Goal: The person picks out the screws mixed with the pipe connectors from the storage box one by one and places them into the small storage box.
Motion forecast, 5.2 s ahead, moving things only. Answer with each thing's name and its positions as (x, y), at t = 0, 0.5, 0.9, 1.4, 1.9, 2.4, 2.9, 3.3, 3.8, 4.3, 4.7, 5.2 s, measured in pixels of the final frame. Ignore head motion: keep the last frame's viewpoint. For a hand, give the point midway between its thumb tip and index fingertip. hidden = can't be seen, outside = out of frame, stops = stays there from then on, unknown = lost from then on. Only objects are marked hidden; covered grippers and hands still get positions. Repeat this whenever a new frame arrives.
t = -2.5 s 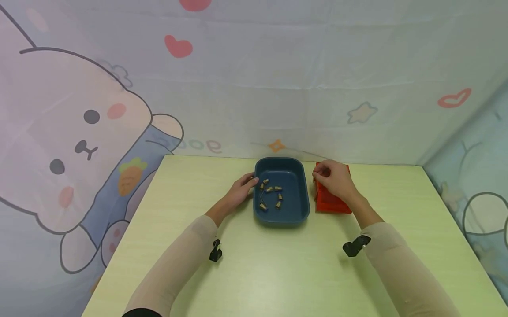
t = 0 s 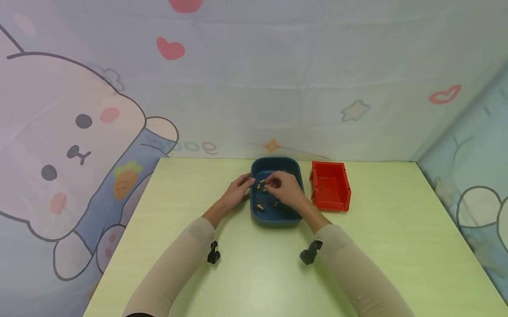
small thin metal screw: hidden hidden hidden hidden hidden (261, 201) (262, 201) (262, 201) (262, 198) (263, 193) (271, 188) (275, 185)
right hand: (264, 184) (261, 188) (260, 193) (260, 197) (260, 199) (261, 199) (262, 199) (263, 199) (262, 196) (263, 191) (269, 186) (274, 185)

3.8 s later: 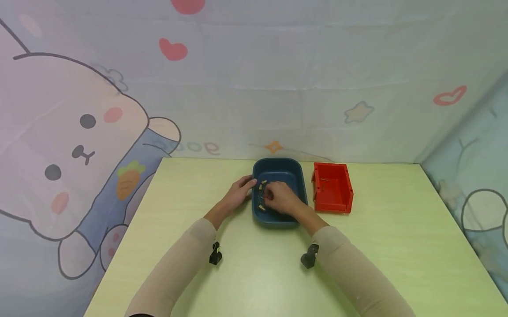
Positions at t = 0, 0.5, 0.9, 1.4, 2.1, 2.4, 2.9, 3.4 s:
small thin metal screw: (264, 199) (265, 194) (273, 188) (277, 186) (286, 185) (290, 183) (296, 179) (306, 173)
right hand: (264, 197) (265, 191) (271, 186) (276, 186) (284, 186) (288, 184) (294, 179) (305, 175)

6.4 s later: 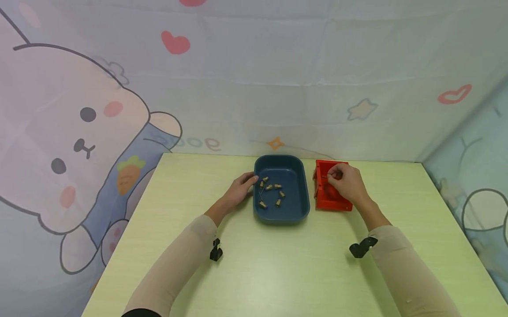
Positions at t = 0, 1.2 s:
right hand: (323, 175) (307, 169)

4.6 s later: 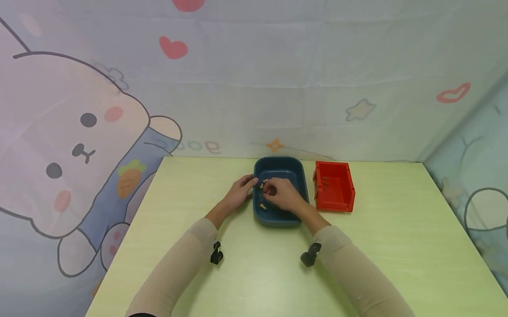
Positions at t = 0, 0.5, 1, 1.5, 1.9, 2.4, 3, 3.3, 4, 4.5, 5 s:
small thin metal screw: hidden hidden (263, 202) (263, 203) (263, 203) (263, 201) (264, 195) (267, 192) (276, 188) (280, 186) (285, 183)
right hand: (262, 192) (261, 195) (262, 198) (262, 201) (263, 201) (263, 197) (264, 193) (268, 190) (275, 186) (278, 186) (284, 184)

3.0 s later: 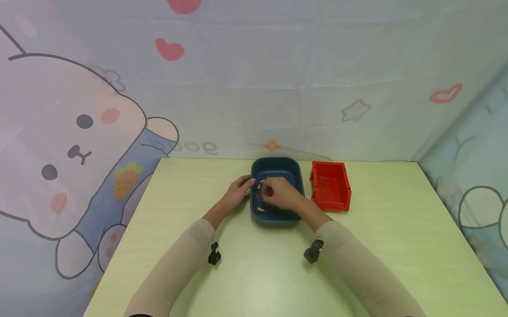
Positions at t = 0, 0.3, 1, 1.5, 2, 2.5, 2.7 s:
small thin metal screw: (261, 195) (265, 192) (273, 188) (277, 186) (282, 184) (296, 177) (298, 176)
right hand: (261, 194) (265, 190) (273, 186) (275, 187) (281, 184) (293, 177) (294, 176)

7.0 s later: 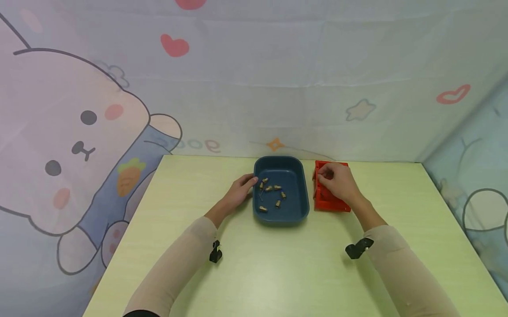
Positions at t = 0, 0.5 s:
right hand: (314, 175) (296, 176)

